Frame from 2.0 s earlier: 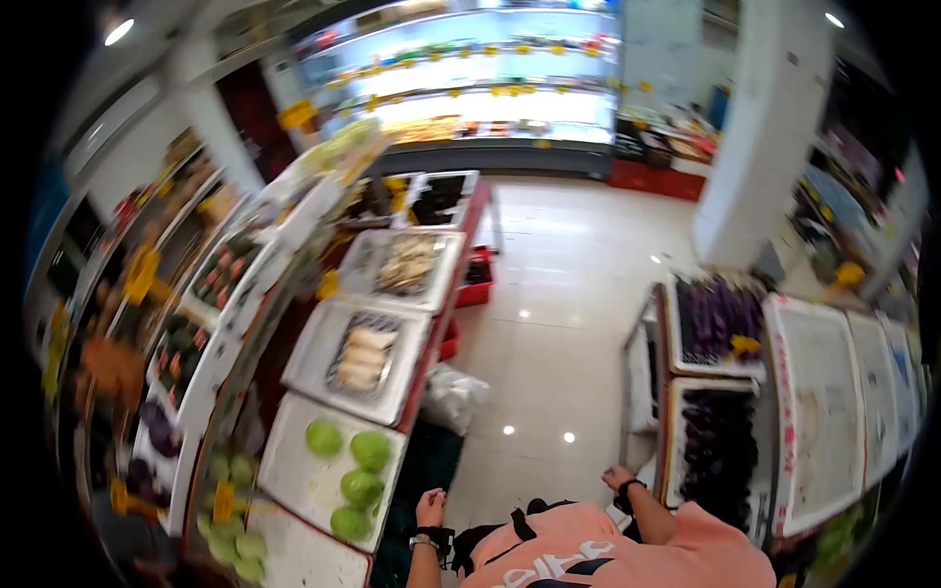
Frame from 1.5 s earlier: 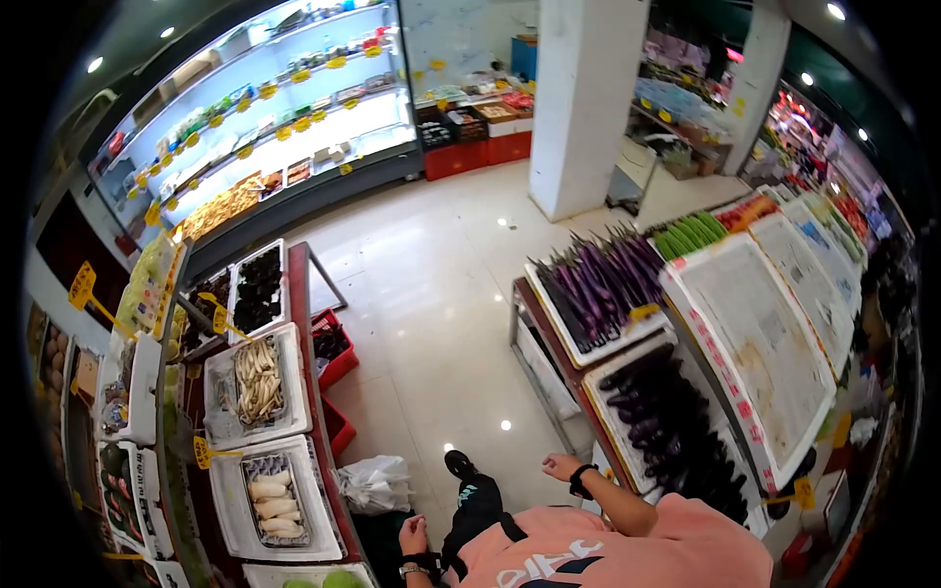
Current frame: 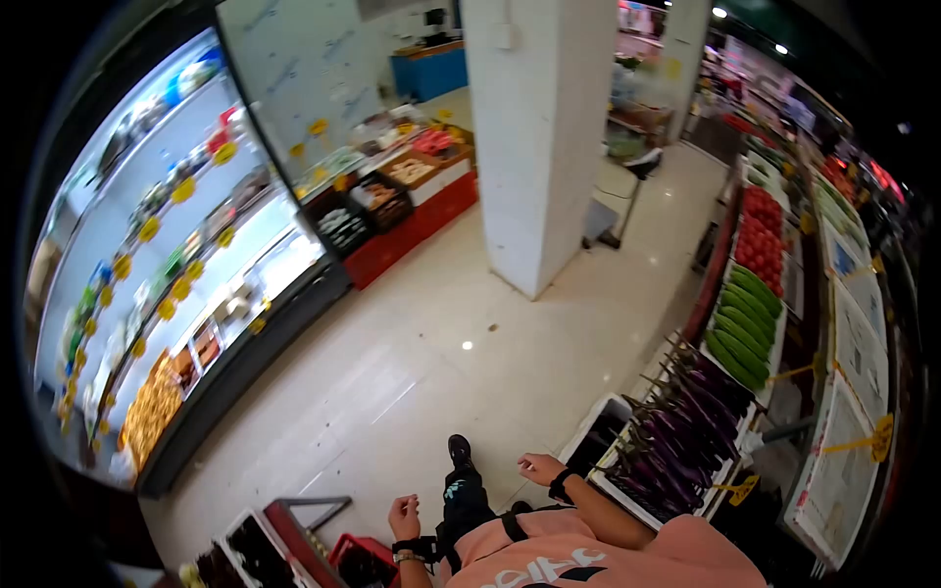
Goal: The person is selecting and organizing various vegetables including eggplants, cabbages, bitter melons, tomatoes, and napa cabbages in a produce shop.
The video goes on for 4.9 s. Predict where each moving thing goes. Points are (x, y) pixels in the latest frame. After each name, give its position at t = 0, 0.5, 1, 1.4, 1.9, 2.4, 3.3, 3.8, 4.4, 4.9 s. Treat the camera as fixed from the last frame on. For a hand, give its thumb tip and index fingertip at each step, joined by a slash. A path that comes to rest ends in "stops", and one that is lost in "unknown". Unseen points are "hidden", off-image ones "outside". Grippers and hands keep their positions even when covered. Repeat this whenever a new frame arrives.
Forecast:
bitter melon: hidden (756, 297) (756, 297) (756, 297) (756, 297) (756, 297) (756, 297) (763, 283) (770, 264) (772, 265)
left hand: (415, 498)/(418, 498) (436, 319)/(438, 322) (563, 245)/(564, 247) (627, 203)/(626, 206) (680, 187)/(680, 189) (724, 211)/(724, 214) (744, 278)/(741, 275) unknown
right hand: (521, 469)/(522, 462) (567, 364)/(572, 363) (633, 322)/(634, 329) (661, 273)/(663, 279) (704, 266)/(706, 274) (734, 286)/(734, 293) (689, 300)/(690, 309) unknown

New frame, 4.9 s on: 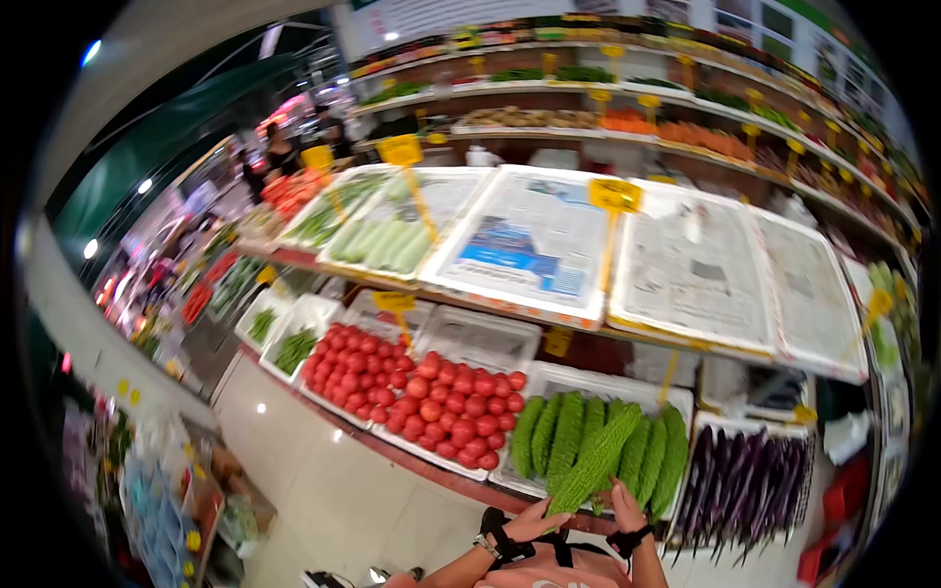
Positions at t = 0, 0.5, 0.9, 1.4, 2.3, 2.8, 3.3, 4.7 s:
bitter melon: (594, 462) (673, 402) (647, 308) (634, 301) stops
bitter melon: (566, 438) (566, 438) (566, 438) (566, 438) (566, 438) (566, 438) (564, 436) (606, 487)
left hand: (568, 515)/(573, 505) (629, 467)/(639, 447) (641, 358)/(647, 361) (641, 333)/(641, 339) (557, 459)/(546, 464) (569, 485)/(540, 477) (573, 472)/(554, 473) (568, 534)/(578, 513)
right hand: (617, 487)/(612, 479) (672, 504)/(665, 499) (668, 531)/(662, 530) (661, 530)/(658, 532) (641, 525)/(645, 523) (650, 550)/(654, 548) (649, 552)/(652, 550) (642, 505)/(662, 477)

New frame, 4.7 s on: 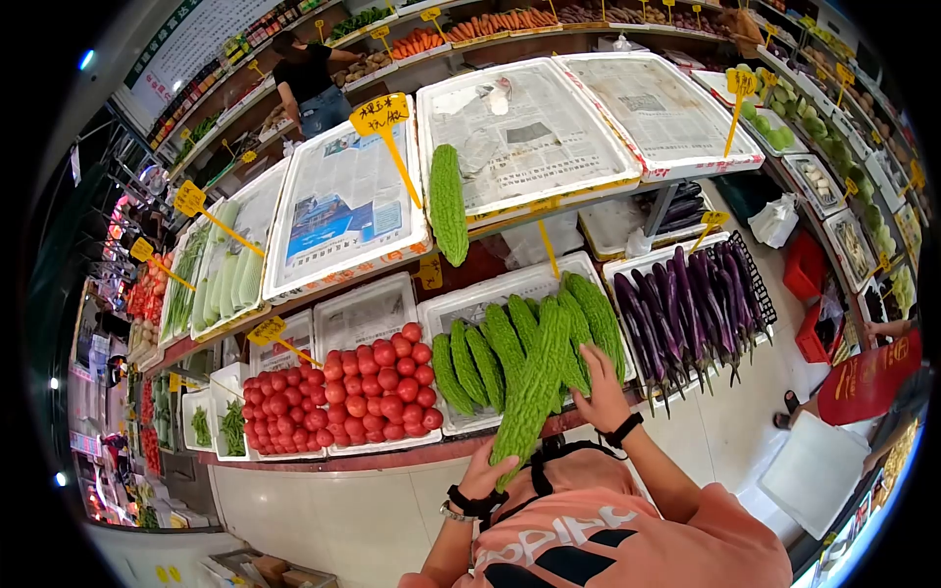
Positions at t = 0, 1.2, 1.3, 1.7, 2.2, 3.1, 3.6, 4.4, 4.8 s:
bitter melon: (532, 391) (523, 216) (507, 192) (485, 176) (475, 187) (482, 179) (478, 188) stops
left hand: (517, 459)/(517, 432) (470, 448)/(456, 421) (452, 452)/(439, 428) (424, 459)/(417, 445) (429, 443)/(424, 429) (482, 433)/(476, 422) (492, 438)/(486, 429) (530, 380)/(498, 378) (537, 378)/(499, 374)
right hand: (577, 391)/(579, 354) (543, 251)/(529, 251) (527, 213)/(514, 225) (494, 182)/(493, 199) (471, 196)/(501, 187) (490, 193)/(493, 201) (494, 202)/(505, 199) (707, 405)/(690, 404) (711, 436)/(697, 434)

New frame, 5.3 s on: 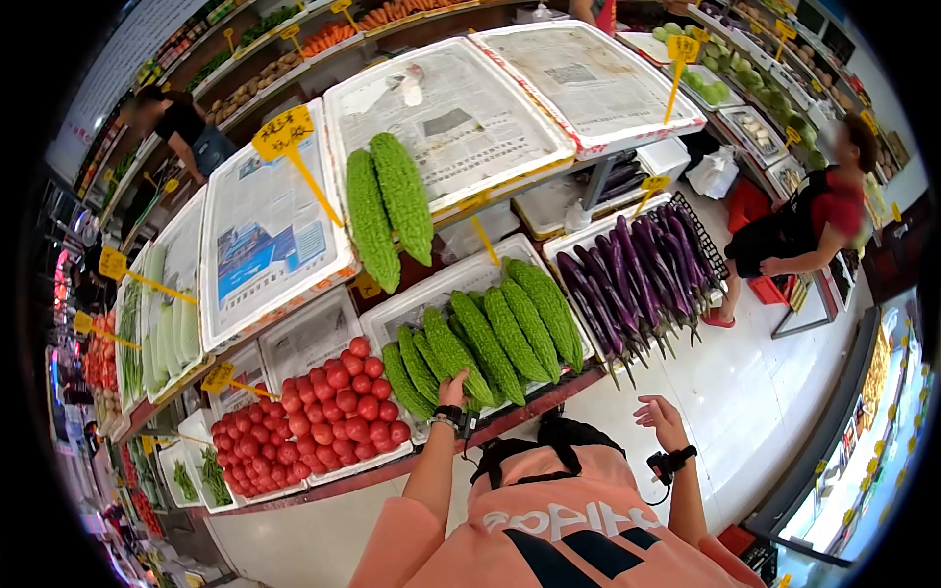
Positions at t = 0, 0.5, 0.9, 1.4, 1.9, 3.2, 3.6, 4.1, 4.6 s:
bitter melon: (454, 356) (460, 380) (470, 360) (526, 353) hidden (440, 177) (449, 177) stops
left hand: (464, 367)/(453, 375) (463, 403)/(477, 400) (501, 405)/(503, 395) (512, 391)/(524, 401) unknown
right hand: (653, 401)/(640, 401) (518, 416)/(519, 388) (504, 430)/(509, 375) (568, 404)/(563, 378) unknown

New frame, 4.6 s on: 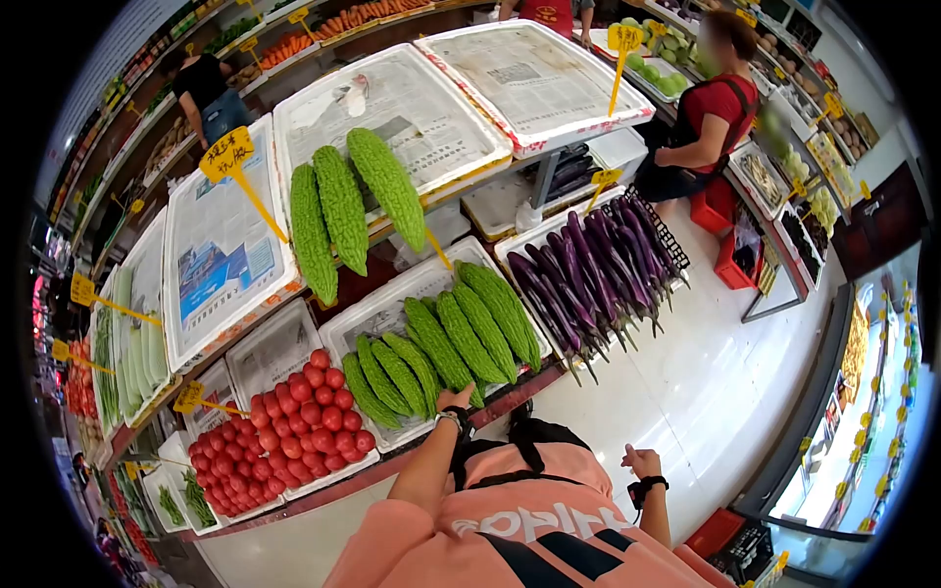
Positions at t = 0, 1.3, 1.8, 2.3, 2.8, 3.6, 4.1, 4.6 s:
bitter melon: (440, 348) (435, 346) (428, 352) (440, 366) (509, 329) (468, 153) (428, 157) (421, 162)
left hand: (473, 384)/(445, 393) (456, 356)/(461, 363) (429, 361)/(437, 369) (450, 414)/(451, 424) (516, 417)/(489, 393) (416, 439)/(416, 431) (409, 451)/(410, 444) (413, 445)/(412, 439)
right hand: (630, 448)/(626, 460) (612, 449)/(613, 458) (598, 451)/(602, 439) (509, 402)/(506, 392) (504, 391)/(509, 358) (479, 187)/(473, 167) (438, 160)/(435, 162) (421, 171)/(435, 157)

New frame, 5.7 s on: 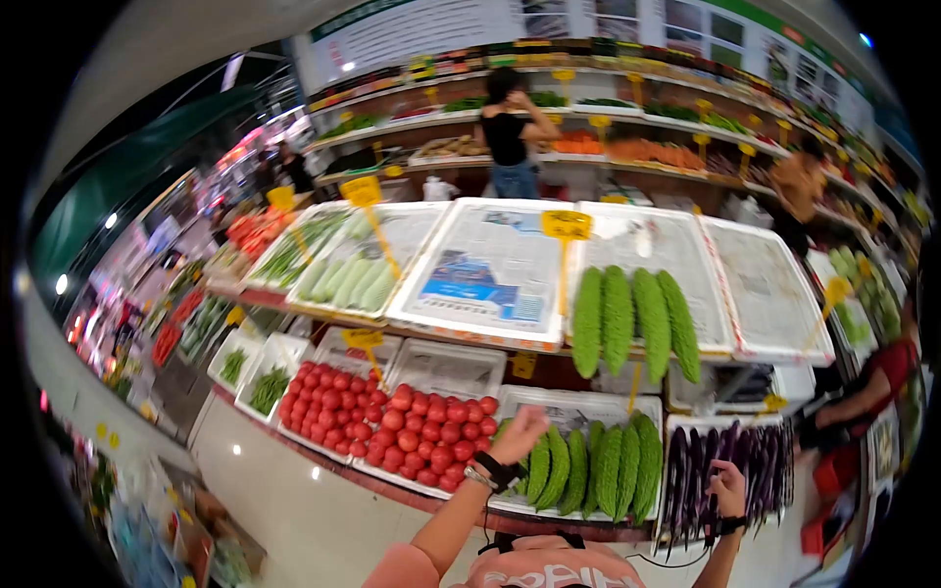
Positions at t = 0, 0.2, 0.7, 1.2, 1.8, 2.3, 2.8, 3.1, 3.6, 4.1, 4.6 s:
bitter melon: (588, 320) (588, 320) (588, 318) (592, 320) (545, 459) (567, 465) (582, 461) (585, 463) (572, 469) stops
left hand: (545, 421)/(542, 412) (560, 369)/(549, 365) (600, 334)/(599, 345) (597, 345)/(596, 351) (536, 517)/(532, 488) (565, 501)/(551, 485) (592, 490)/(564, 480) (596, 498)/(567, 481) (565, 510)/(556, 504) (496, 522)/(494, 522) (437, 572)/(441, 572)
right hand: (714, 479)/(715, 465) (708, 516)/(712, 502) (704, 568)/(706, 560) (703, 560)/(703, 553) (682, 557)/(681, 550) outside outside outside outside (723, 405)/(725, 391) (685, 338)/(690, 333)

